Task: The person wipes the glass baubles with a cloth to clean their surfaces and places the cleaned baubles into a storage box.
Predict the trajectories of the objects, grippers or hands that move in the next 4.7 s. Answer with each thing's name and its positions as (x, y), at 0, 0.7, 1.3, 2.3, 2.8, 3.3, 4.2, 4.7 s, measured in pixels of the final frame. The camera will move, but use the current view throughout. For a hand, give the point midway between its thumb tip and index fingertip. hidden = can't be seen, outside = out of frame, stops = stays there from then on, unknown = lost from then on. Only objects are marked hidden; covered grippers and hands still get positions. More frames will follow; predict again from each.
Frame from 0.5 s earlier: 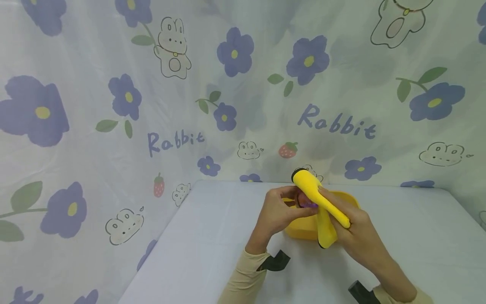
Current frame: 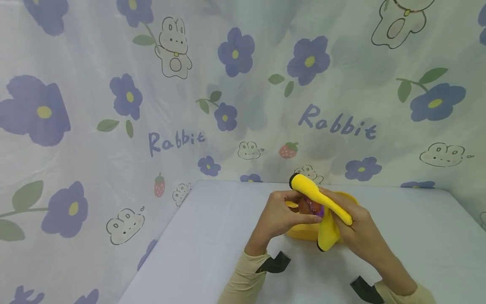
purple and brown glass bauble: (311, 207) (312, 201) (308, 193) (309, 201) (311, 207) (313, 204) (308, 194) (307, 194)
left hand: (310, 215) (308, 202) (304, 191) (307, 203) (311, 210) (311, 207) (306, 192) (302, 194)

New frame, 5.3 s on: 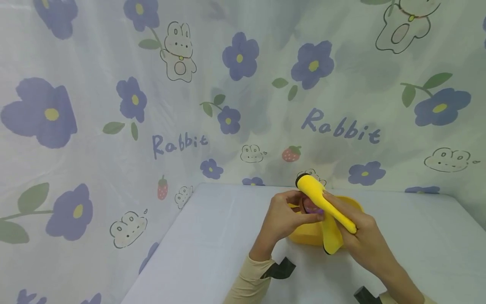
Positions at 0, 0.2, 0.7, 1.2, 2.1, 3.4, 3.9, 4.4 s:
purple and brown glass bauble: (312, 206) (312, 208) (311, 210) (313, 209) (308, 197) (320, 214) (319, 206) (313, 201)
yellow cloth with black trim: (329, 215) (329, 214) (328, 217) (328, 219) (325, 222) (336, 221) (336, 221) (329, 227)
left hand: (312, 208) (312, 211) (312, 215) (312, 211) (306, 196) (320, 218) (318, 209) (311, 202)

